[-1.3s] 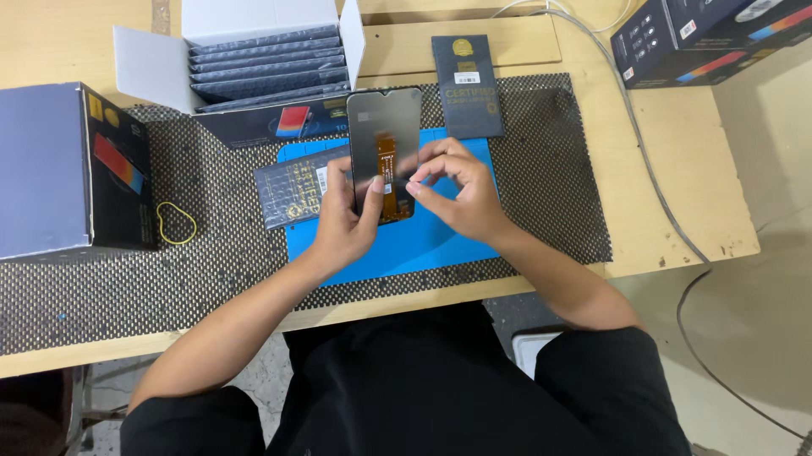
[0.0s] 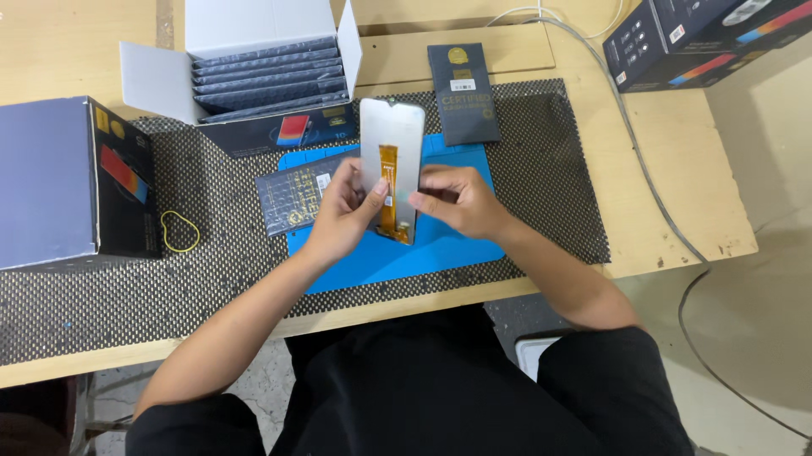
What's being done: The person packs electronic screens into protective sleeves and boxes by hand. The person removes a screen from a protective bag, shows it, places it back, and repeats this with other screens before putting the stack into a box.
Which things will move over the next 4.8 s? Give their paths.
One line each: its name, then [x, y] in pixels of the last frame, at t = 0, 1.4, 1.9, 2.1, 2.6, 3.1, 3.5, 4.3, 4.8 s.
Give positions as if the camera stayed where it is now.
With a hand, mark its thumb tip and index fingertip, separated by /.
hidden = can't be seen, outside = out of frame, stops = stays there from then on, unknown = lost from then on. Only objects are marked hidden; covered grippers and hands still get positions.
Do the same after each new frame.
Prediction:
phone screen with orange flex cable: [391, 171] [462, 253] [461, 241] [463, 223] [466, 125] [451, 148] [401, 167] hidden hidden
dark bubble sleeve with gold print: [304, 193] [358, 169] [364, 236] [365, 235] [372, 243] [375, 245] [376, 237] [381, 227] [383, 226]
left hand: [388, 181]/[385, 170] [365, 192]/[352, 127] [339, 162]/[416, 194] [356, 159]/[415, 202] [369, 169]/[427, 207] [373, 177]/[429, 215] [372, 173]/[421, 195] [382, 183]/[383, 156] [373, 190]/[370, 174]
right hand: [405, 197]/[394, 192] [437, 225]/[398, 190] [457, 214]/[419, 159] [462, 179]/[435, 128] [516, 109]/[536, 87] [490, 123]/[510, 95] [425, 181]/[410, 144] [409, 189]/[437, 111] [416, 186]/[398, 169]

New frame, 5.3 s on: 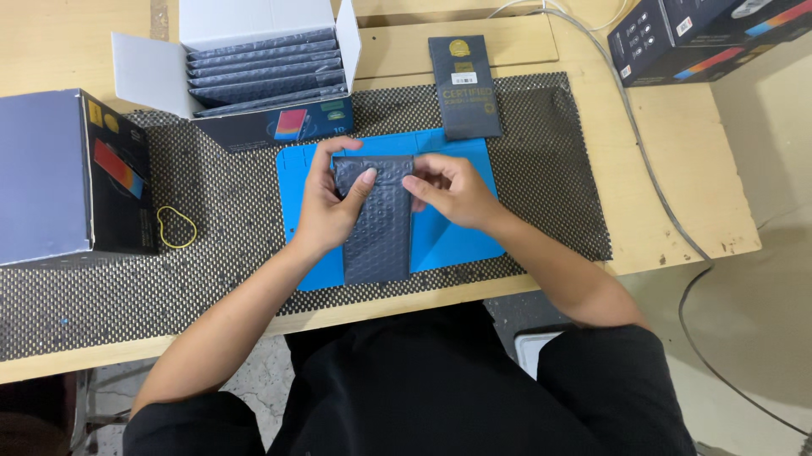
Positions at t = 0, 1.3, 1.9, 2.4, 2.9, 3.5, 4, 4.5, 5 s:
dark bubble sleeve with gold print: [377, 220] [270, 60] hidden hidden hidden hidden hidden hidden hidden
dark bubble sleeve with gold print: [466, 86] [466, 86] [466, 86] [468, 89] [480, 72] [390, 148] [367, 195] [358, 198] [366, 206]
left hand: [370, 169]/[361, 143] [233, 63]/[244, 26] [337, 107]/[309, 53] [311, 103]/[290, 58] [342, 124]/[327, 95] [404, 246]/[324, 111] [388, 211]/[363, 148] [373, 209]/[403, 166] [379, 218]/[417, 179]
right hand: [408, 182]/[399, 171] [452, 144]/[434, 152] [452, 130]/[439, 139] [472, 112]/[482, 93] [469, 114]/[494, 80] [419, 182]/[430, 181] [414, 211]/[413, 157] [455, 162]/[411, 162] [443, 170]/[436, 180]

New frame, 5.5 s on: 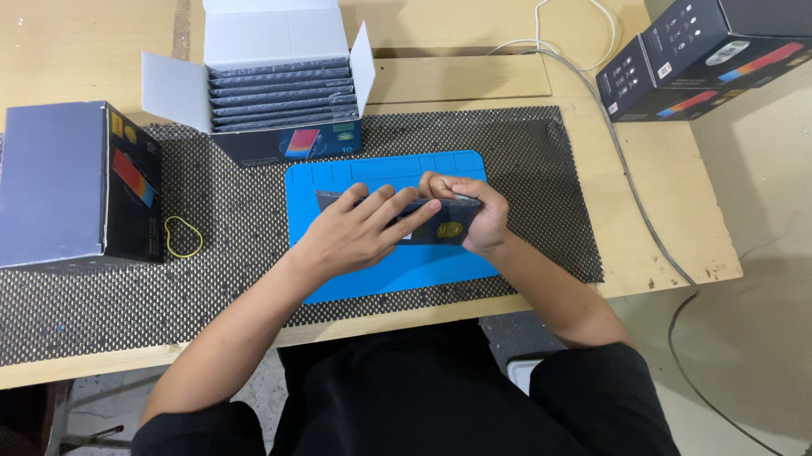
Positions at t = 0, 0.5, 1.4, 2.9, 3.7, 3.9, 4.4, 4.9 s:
dark bubble sleeve with gold print: [401, 218] [371, 199] [375, 194] [367, 179] [377, 196] [380, 204] [391, 191] [375, 182]
left hand: [401, 229]/[437, 205] [376, 221]/[401, 179] [377, 215]/[386, 158] [372, 209]/[362, 132] [373, 228]/[385, 155] [375, 228]/[395, 170] [381, 219]/[396, 163] [380, 211]/[378, 155]
right hand: [460, 187]/[461, 199] [460, 178]/[443, 172] [435, 181]/[426, 196] [462, 160]/[463, 143] [427, 208]/[426, 199] [425, 207]/[433, 203] [438, 193]/[444, 197] [584, 106]/[569, 105]

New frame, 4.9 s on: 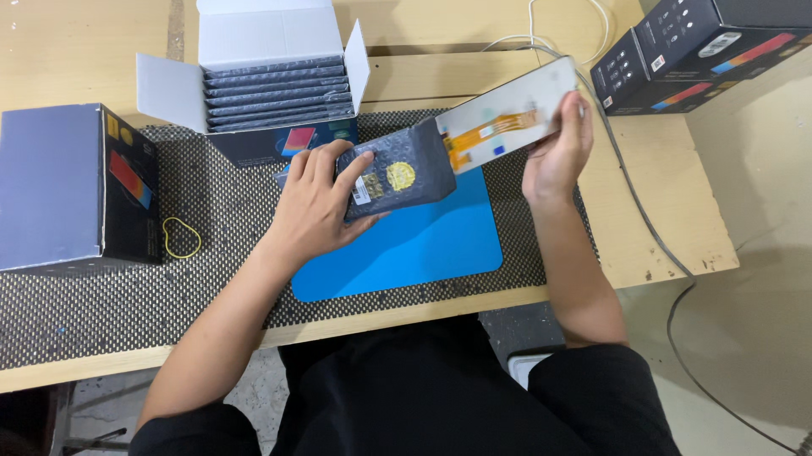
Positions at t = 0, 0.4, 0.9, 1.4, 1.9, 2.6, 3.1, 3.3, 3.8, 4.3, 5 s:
dark bubble sleeve with gold print: [370, 177] [359, 191] [321, 204] stops
phone screen with orange flex cable: [507, 115] [505, 135] [420, 208] [377, 164] [373, 165] [370, 163] [374, 165] [379, 168] [383, 173] [393, 186] [368, 167]
left hand: [377, 207]/[373, 151] [377, 232]/[370, 172] [406, 225]/[422, 195] [366, 181]/[381, 160] [362, 191]/[374, 170] [363, 183]/[373, 161] [366, 188]/[377, 167] [370, 190]/[381, 168] [378, 195]/[385, 167] [388, 218]/[382, 171] [357, 185]/[356, 155]
right hand: [577, 99]/[562, 98] [574, 98]/[551, 99] [444, 156]/[437, 151] [405, 201]/[402, 173] [409, 192]/[408, 179] [401, 196]/[402, 180] [401, 198]/[404, 182] [404, 197]/[405, 186] [406, 196]/[406, 195] [405, 205]/[412, 207] [401, 211]/[406, 161]

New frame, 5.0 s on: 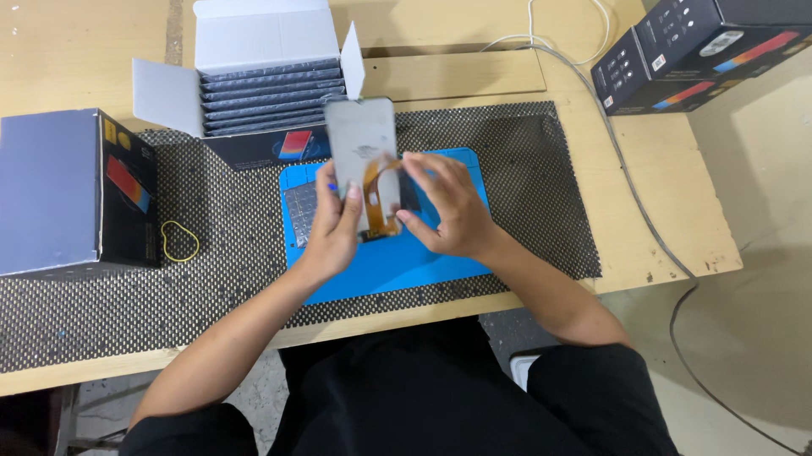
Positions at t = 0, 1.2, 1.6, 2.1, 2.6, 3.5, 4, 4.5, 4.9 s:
phone screen with orange flex cable: [364, 168] [350, 157] [348, 161] [375, 173] [345, 158] [368, 152] [395, 127] [394, 129] [387, 138]
left hand: [352, 186]/[351, 157] [341, 188]/[340, 153] [338, 190]/[336, 153] [361, 206]/[360, 175] [342, 190]/[333, 155] [379, 206]/[357, 152] [418, 217]/[410, 238] [384, 216]/[395, 238] [402, 222]/[405, 222]
right hand: [398, 212]/[401, 162] [394, 240]/[376, 228] [405, 218]/[389, 195] [380, 231]/[389, 207] [383, 230]/[387, 241] [403, 211]/[394, 198] [422, 190]/[413, 185] [423, 190]/[413, 182] [414, 200]/[405, 186]

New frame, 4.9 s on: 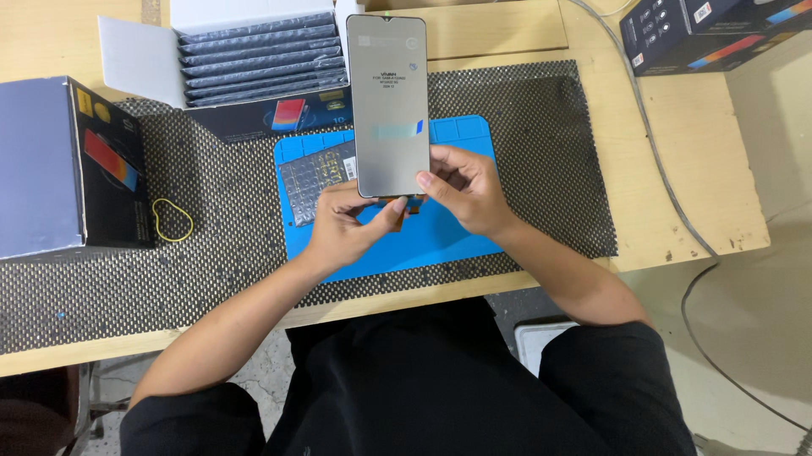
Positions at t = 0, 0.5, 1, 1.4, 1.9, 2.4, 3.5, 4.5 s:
phone screen with orange flex cable: [388, 106] [397, 106] [406, 95] [452, 62] [474, 40] [397, 98] [443, 74] [425, 108]
left hand: [405, 202]/[409, 203] [412, 207]/[410, 200] [410, 201]/[405, 185] [404, 196]/[421, 190] [421, 235]/[429, 204] [404, 229]/[411, 216] [414, 239]/[417, 233] [391, 224]/[414, 257]
right hand: [419, 177]/[409, 160] [415, 180]/[409, 161] [415, 177]/[413, 159] [446, 144]/[445, 135] [482, 110]/[478, 95] [419, 152]/[413, 141] [449, 141]/[447, 131] [439, 193]/[434, 186]

